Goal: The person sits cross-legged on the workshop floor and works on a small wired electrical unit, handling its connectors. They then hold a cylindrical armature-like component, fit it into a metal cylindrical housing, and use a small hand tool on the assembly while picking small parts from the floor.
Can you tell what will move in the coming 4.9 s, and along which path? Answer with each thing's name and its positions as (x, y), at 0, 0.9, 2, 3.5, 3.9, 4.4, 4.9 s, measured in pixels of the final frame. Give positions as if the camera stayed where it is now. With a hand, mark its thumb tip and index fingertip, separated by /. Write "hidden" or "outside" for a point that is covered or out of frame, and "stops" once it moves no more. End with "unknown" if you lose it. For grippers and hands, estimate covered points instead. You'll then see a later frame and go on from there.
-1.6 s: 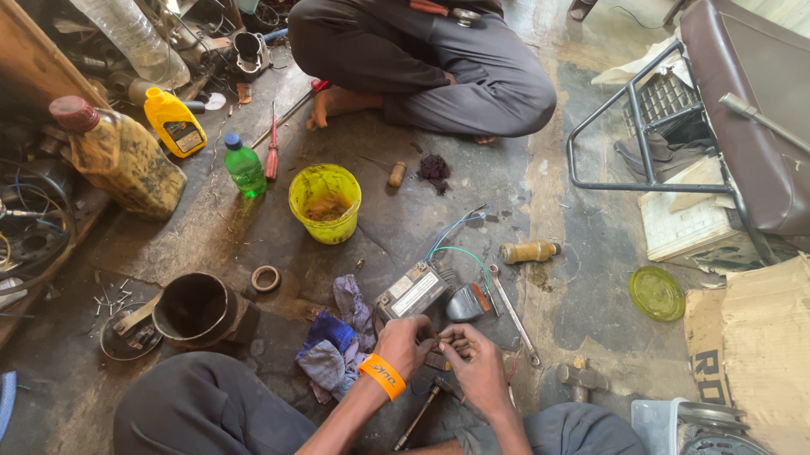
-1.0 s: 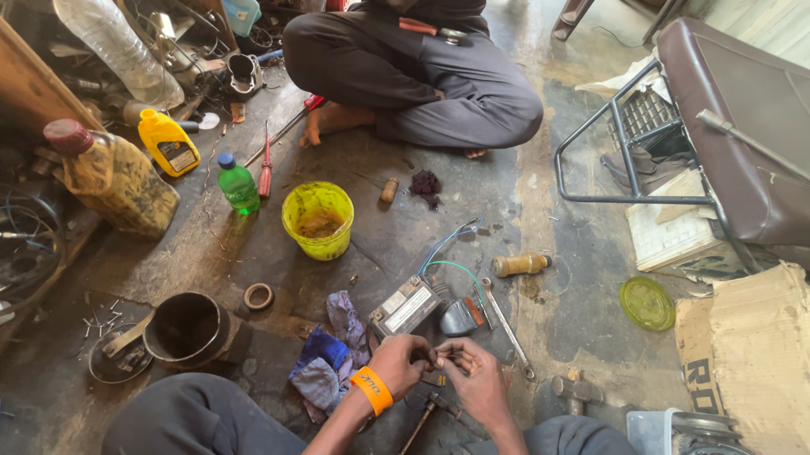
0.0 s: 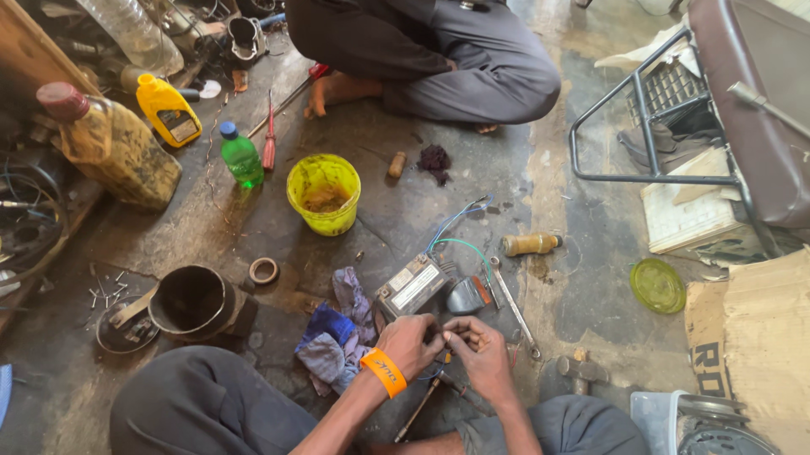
left hand: (445, 337)/(433, 334) (444, 339)/(444, 332) (432, 336)/(435, 339) (423, 323)/(419, 311) (411, 333)/(407, 322) (416, 335)/(413, 325) (436, 328)/(430, 319)
right hand: (448, 336)/(445, 328) (453, 341)/(454, 348) (446, 337)/(446, 333) (415, 305)/(415, 303) (398, 319)/(401, 316) (418, 324)/(426, 335) (442, 330)/(439, 322)

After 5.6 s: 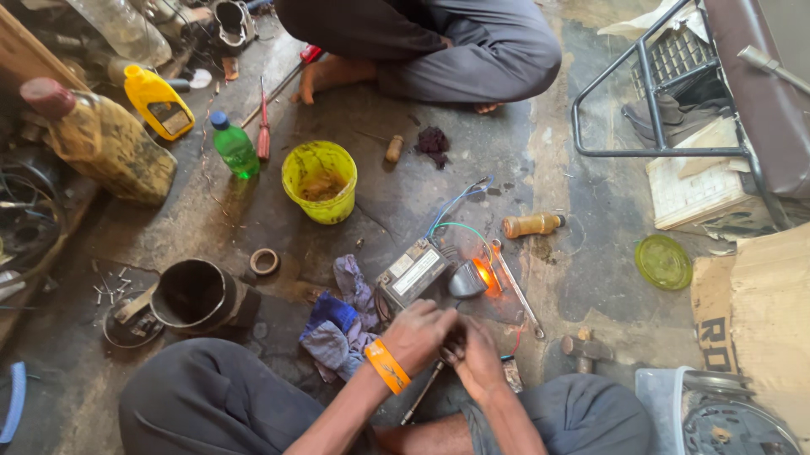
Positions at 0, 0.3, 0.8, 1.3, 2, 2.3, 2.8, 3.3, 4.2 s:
blue wire with yellow connector: (448, 331) (447, 331) (446, 334) (465, 314) (469, 319) (472, 322) (458, 335) (439, 354) (439, 354)
armature with yellow windings and end cap: hidden hidden hidden hidden (543, 109) (540, 148) (583, 211) (545, 370) outside
dark metal cylindrical housing: hidden hidden hidden hidden (526, 106) (526, 145) (563, 210) (523, 368) outside
left hand: (446, 333)/(449, 322) (434, 310)/(433, 296) (435, 322)/(433, 311) (472, 352)/(464, 330) (485, 352)/(471, 340) (481, 359)/(472, 346) (483, 324)/(471, 296) (465, 340)/(497, 333) (504, 453)/outside
right hand: (456, 306)/(451, 320) (447, 312)/(445, 306) (444, 313)/(447, 324) (537, 108)/(535, 110) (494, 97)/(573, 77) (498, 120)/(575, 121) (535, 210)/(594, 197) (494, 389)/(527, 339) outside

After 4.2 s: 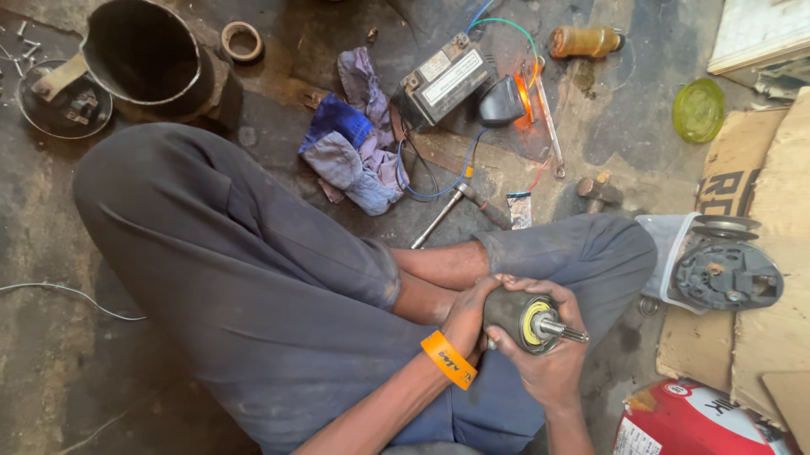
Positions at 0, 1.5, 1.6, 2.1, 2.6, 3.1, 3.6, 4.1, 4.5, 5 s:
armature with yellow windings and end cap: (537, 322) (525, 327) (525, 324) (569, 332) (518, 327) (526, 327) (533, 332) (535, 337) (539, 340) (544, 343)
dark metal cylindrical housing: (516, 316) (507, 318) (507, 317) (544, 323) (505, 322) (509, 319) (515, 324) (518, 327) (523, 330) (530, 334)
left hand: (493, 279)/(512, 282) (482, 280)/(500, 288) (481, 279)/(501, 281) (519, 290)/(523, 276) (495, 292)/(502, 292) (488, 280)/(495, 286) (492, 286)/(508, 292) (494, 288)/(512, 299) (502, 291)/(517, 294) (501, 286)/(520, 294)
right hand: (486, 329)/(524, 291) (484, 314)/(526, 291) (485, 314)/(528, 290) (528, 313)/(566, 296) (479, 318)/(518, 286) (481, 318)/(524, 288) (487, 322)/(533, 292) (489, 321)/(537, 294) (496, 321)/(543, 296) (501, 324)/(549, 298)

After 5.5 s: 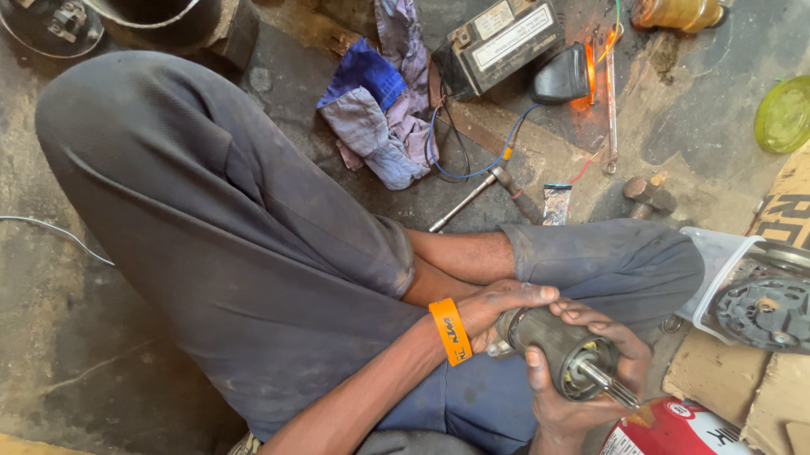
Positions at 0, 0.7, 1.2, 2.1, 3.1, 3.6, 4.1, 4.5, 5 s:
armature with yellow windings and end cap: (576, 363) (542, 338) (523, 311) (488, 308) (505, 317) (503, 316) (509, 313) (518, 308) (534, 323)
dark metal cylindrical housing: (557, 349) (584, 358) (761, 413) (503, 394) (505, 391) (500, 395) (513, 395) stops
bright metal washer: hidden hidden hidden (498, 399) (502, 416) (504, 423) (618, 275) (533, 154) (533, 154)
left hand: (545, 290)/(555, 312) (544, 309)/(556, 308) (514, 276)/(521, 277) (487, 272)/(500, 274) (502, 278)/(517, 283) (500, 278)/(513, 281) (502, 275)/(514, 276) (510, 267)/(516, 269) (524, 272)/(529, 279)
right hand: (532, 347)/(592, 329) (561, 357)/(614, 338) (754, 408)/outside (451, 408)/(509, 361) (504, 440)/(496, 407) (496, 444)/(504, 419) (594, 280)/(615, 280) (579, 185)/(576, 169) (535, 367)/(542, 311)

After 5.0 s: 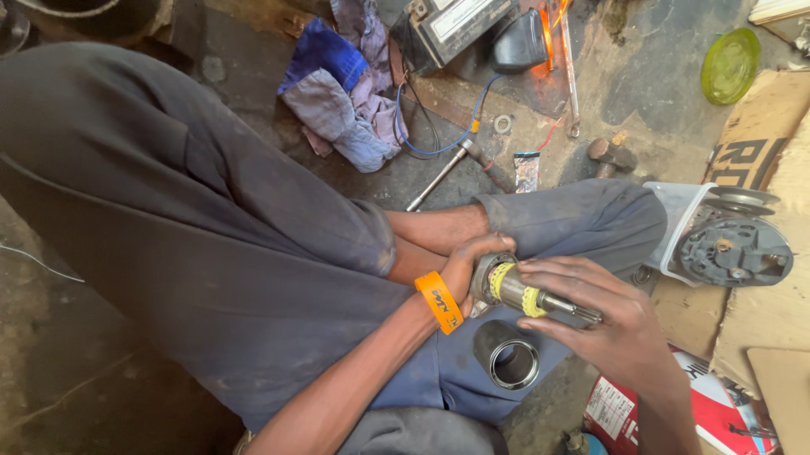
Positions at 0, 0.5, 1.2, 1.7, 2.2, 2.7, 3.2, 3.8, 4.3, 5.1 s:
armature with yellow windings and end cap: (519, 288) (528, 285) (521, 276) (522, 272) (529, 282) (522, 275) (516, 257) (495, 238) (505, 250) (530, 302)
small dark washer: hidden hidden (580, 151) (530, 126) stops
left hand: (505, 241)/(510, 247) (511, 247)/(513, 250) (500, 239)/(509, 249) (497, 235)/(511, 247) (506, 235)/(510, 245) (497, 233)/(514, 254) (490, 205)/(524, 231) (494, 183)/(531, 223) (501, 187)/(538, 229) (509, 227)/(553, 240)
right hand: (525, 328)/(526, 274) (561, 322)/(571, 284) (576, 168)/(589, 146) (582, 286)/(581, 216) (538, 317)/(544, 260) (515, 304)/(539, 253) (534, 385)/(558, 315) (493, 397)/(492, 303) (539, 348)/(591, 252) (538, 331)/(565, 293)

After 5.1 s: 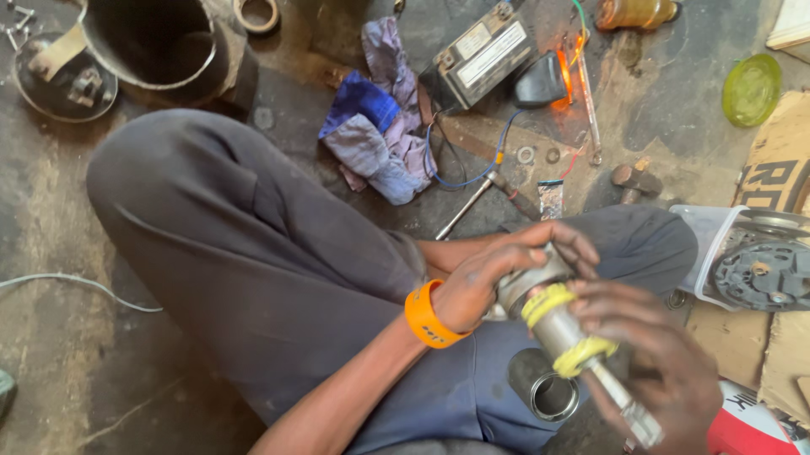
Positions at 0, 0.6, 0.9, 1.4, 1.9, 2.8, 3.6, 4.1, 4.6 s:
armature with yellow windings and end cap: (562, 329) (536, 346) (526, 320) (518, 302) (509, 288) (501, 291) (503, 292) (502, 293) (500, 299)
dark metal cylindrical housing: (544, 385) (544, 385) (544, 385) (544, 385) (544, 385) (557, 371) (719, 385) (784, 394) (732, 379)
left hand: (538, 254)/(582, 266) (514, 269)/(569, 295) (506, 251)/(558, 280) (493, 243)/(539, 258) (489, 229)/(521, 245) (484, 236)/(515, 252) (494, 240)/(513, 254) (501, 247)/(512, 257) (498, 252)/(512, 259)
right hand: (571, 357)/(598, 319) (536, 375)/(588, 346) (665, 320)/(682, 284) (601, 289)/(586, 253) (544, 399)/(559, 322) (490, 397)/(525, 333) (558, 383)/(654, 337) (555, 377)/(656, 334) (542, 373)/(645, 331)

